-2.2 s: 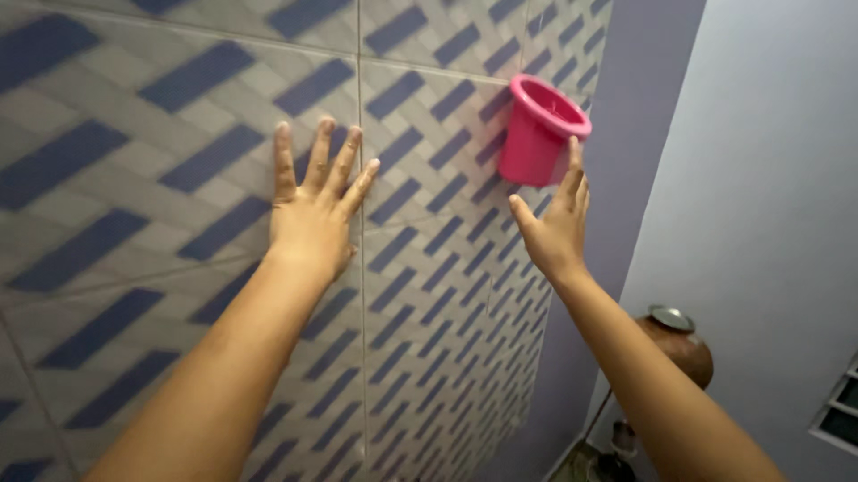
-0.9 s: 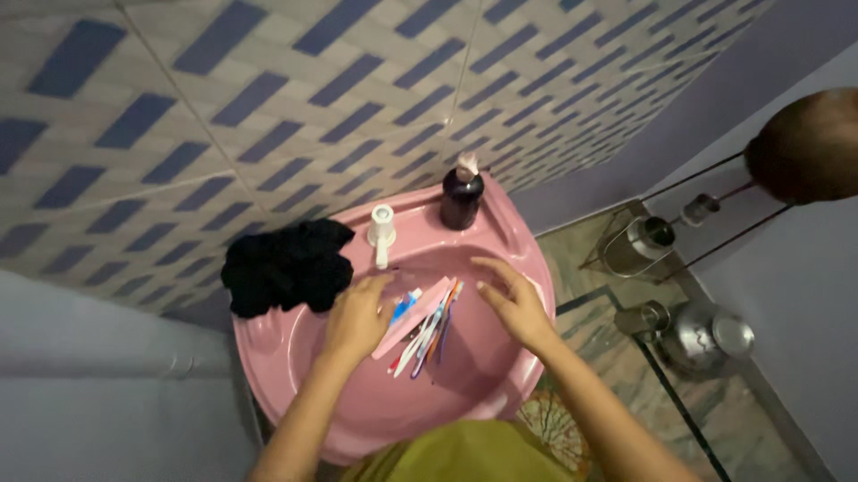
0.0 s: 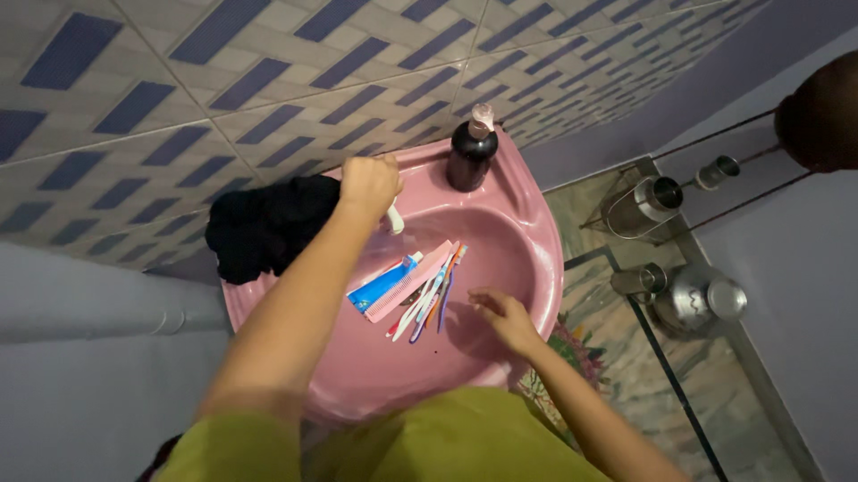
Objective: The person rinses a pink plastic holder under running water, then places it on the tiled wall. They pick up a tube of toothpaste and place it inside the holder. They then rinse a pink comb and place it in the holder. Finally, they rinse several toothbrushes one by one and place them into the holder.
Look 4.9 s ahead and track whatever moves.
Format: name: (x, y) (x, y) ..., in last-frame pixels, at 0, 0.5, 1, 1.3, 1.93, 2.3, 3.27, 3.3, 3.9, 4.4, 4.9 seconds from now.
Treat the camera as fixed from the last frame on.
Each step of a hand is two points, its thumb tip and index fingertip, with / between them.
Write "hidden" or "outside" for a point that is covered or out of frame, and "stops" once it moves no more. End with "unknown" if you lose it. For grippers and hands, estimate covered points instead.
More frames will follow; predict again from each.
blue and red toothpaste tube: (383, 283) (383, 283) (400, 293) (419, 289) (449, 291) (452, 290) (456, 291) (456, 291) (445, 290) (501, 248) (574, 254)
left hand: (395, 176)/(383, 168) (383, 247)/(380, 244) (391, 319)/(378, 291) (423, 310)/(405, 273) (375, 227)/(386, 235) (397, 246)/(417, 249) (376, 231)/(386, 233) (377, 232)/(387, 233) (454, 313)/(476, 268) (472, 269)/(471, 259) (455, 281)/(460, 279)
right hand: (479, 309)/(471, 294) (479, 307)/(467, 295) (475, 306)/(464, 297) (456, 298)/(459, 275) (471, 274)/(463, 272) (471, 273)/(459, 279) (480, 271)/(467, 278) (479, 271)/(467, 278) (482, 268)/(466, 273) (472, 263)/(482, 221) (542, 215)/(542, 200)

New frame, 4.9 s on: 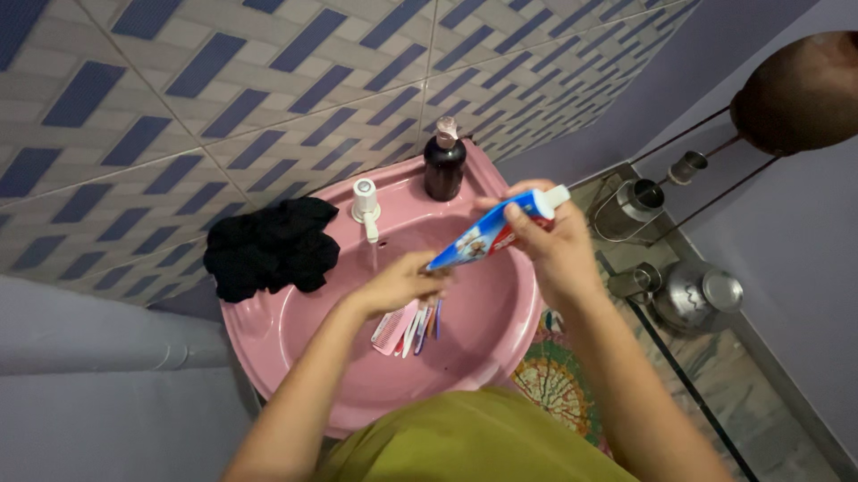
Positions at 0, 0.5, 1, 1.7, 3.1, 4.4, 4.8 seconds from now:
blue and red toothpaste tube: (493, 229) (493, 230) (491, 238) (491, 198) outside hidden hidden
left hand: (446, 281)/(451, 278) (370, 238)/(384, 237) (425, 214)/(453, 221) (490, 244)/(484, 234) (649, 28)/(623, 4) unknown
right hand: (513, 206)/(512, 193) (506, 206)/(508, 190) (498, 212)/(500, 200) (489, 201)/(488, 156) outside unknown

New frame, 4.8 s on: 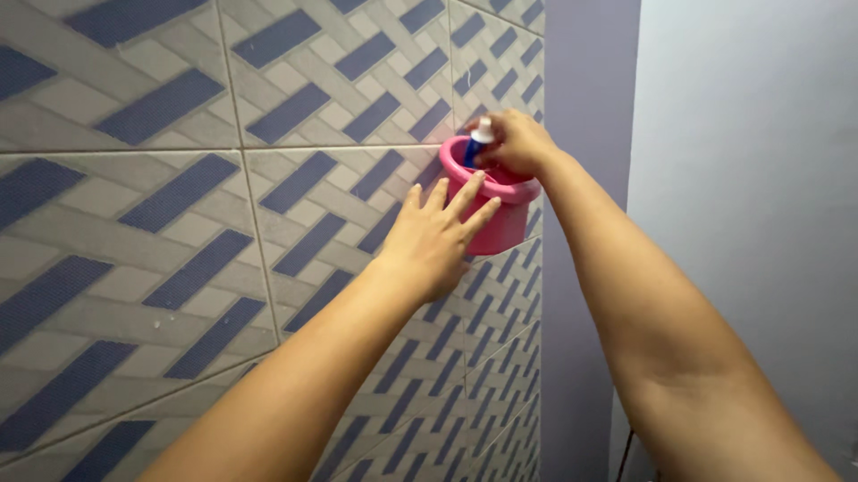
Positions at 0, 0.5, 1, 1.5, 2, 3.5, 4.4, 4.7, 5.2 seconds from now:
blue and red toothpaste tube: (479, 147) (481, 174) (481, 174) (481, 174) hidden hidden hidden hidden hidden
left hand: (466, 267)/(495, 196) (457, 260)/(491, 198) (437, 292)/(462, 219) (385, 477)/(424, 374) outside outside outside outside outside
right hand: (484, 164)/(475, 129) (502, 161)/(499, 100) (485, 214)/(470, 167) (435, 419)/(397, 363) outside outside outside outside outside

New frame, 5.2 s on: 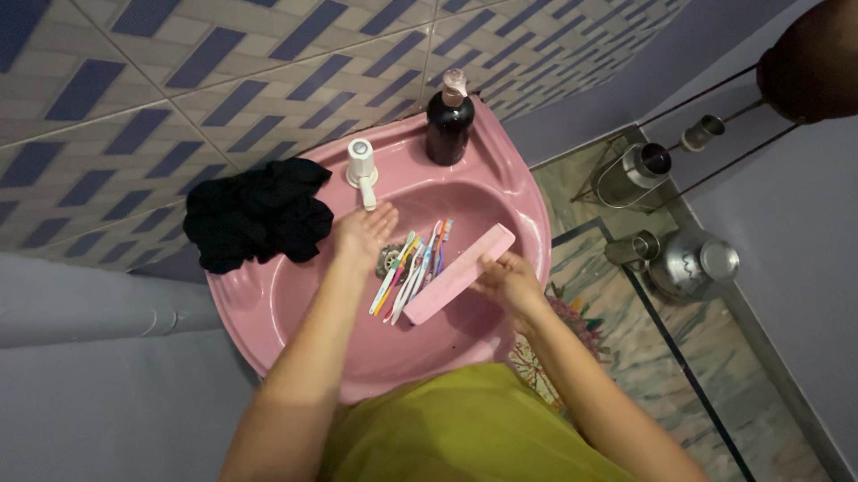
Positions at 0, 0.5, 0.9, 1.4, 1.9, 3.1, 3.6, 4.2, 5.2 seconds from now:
pink comb: (460, 274) (462, 271) (484, 249) (503, 214) (487, 236) (509, 180) (502, 236) (515, 192) (495, 158)
left hand: (363, 206)/(380, 203) (376, 215)/(385, 217) (482, 250)/(489, 255) (356, 213)/(369, 213) (387, 211)/(399, 212) (431, 153)/(429, 159) (431, 199)/(427, 196) (436, 210)/(432, 184) (478, 159)/(483, 168)
right hand: (485, 257)/(474, 259) (492, 252)/(481, 255) (473, 264)/(462, 259) (519, 213)/(509, 203) (508, 228)/(499, 223) (538, 178)/(528, 171) (519, 228)/(519, 226) (561, 185)/(547, 185) (479, 185)/(477, 166)

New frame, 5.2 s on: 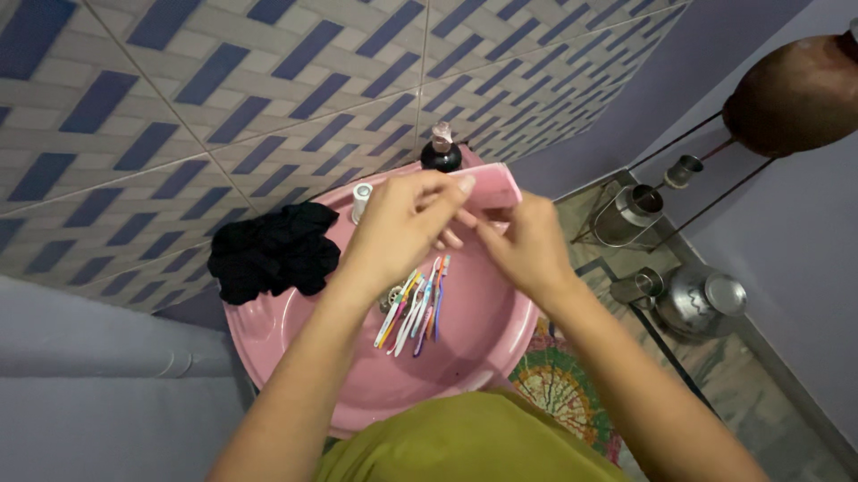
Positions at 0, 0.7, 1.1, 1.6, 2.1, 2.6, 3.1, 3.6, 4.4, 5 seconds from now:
pink comb: (480, 187) (573, 138) outside hidden hidden hidden hidden hidden hidden hidden
left hand: (464, 189)/(470, 197) (473, 174)/(464, 146) outside unknown
right hand: (469, 213)/(467, 196) (590, 151)/(592, 134) outside unknown

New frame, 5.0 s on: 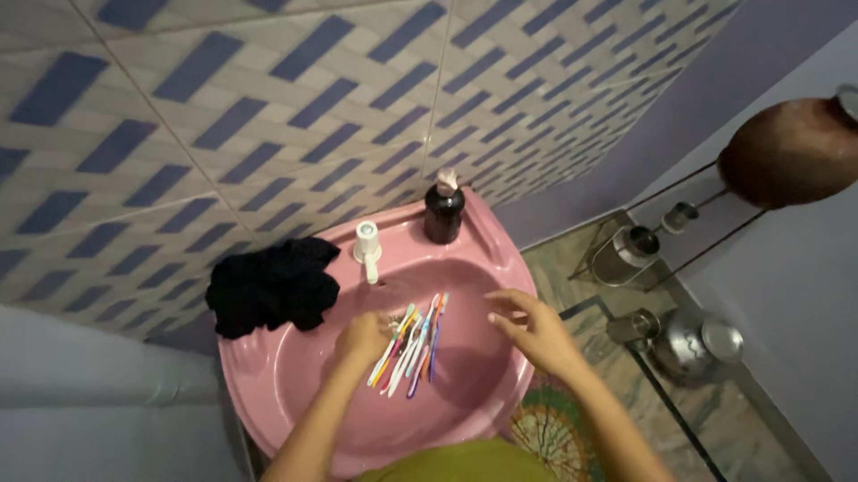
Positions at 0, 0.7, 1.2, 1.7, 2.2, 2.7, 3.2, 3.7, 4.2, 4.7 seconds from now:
white and green toothbrush: (390, 345) (398, 344) (463, 349) (425, 330) (420, 330) (464, 341) (466, 353) (455, 356) (445, 357) (466, 355)
left hand: (389, 329)/(387, 321) (387, 371)/(386, 357) (457, 371)/(455, 355) (425, 350)/(418, 336) (421, 343)/(416, 329) (441, 344)/(443, 340) (358, 280)/(369, 281) (365, 278)/(375, 280) (429, 294)/(439, 295) (355, 277)/(370, 279)
right hand: (492, 319)/(490, 297) (475, 351)/(468, 336) (466, 340)/(466, 325) (453, 431)/(455, 424) (556, 315)/(553, 301) (457, 324)/(446, 318) (454, 329)/(445, 320) (455, 327)/(443, 318) (444, 322)/(427, 325) (455, 315)/(437, 312)

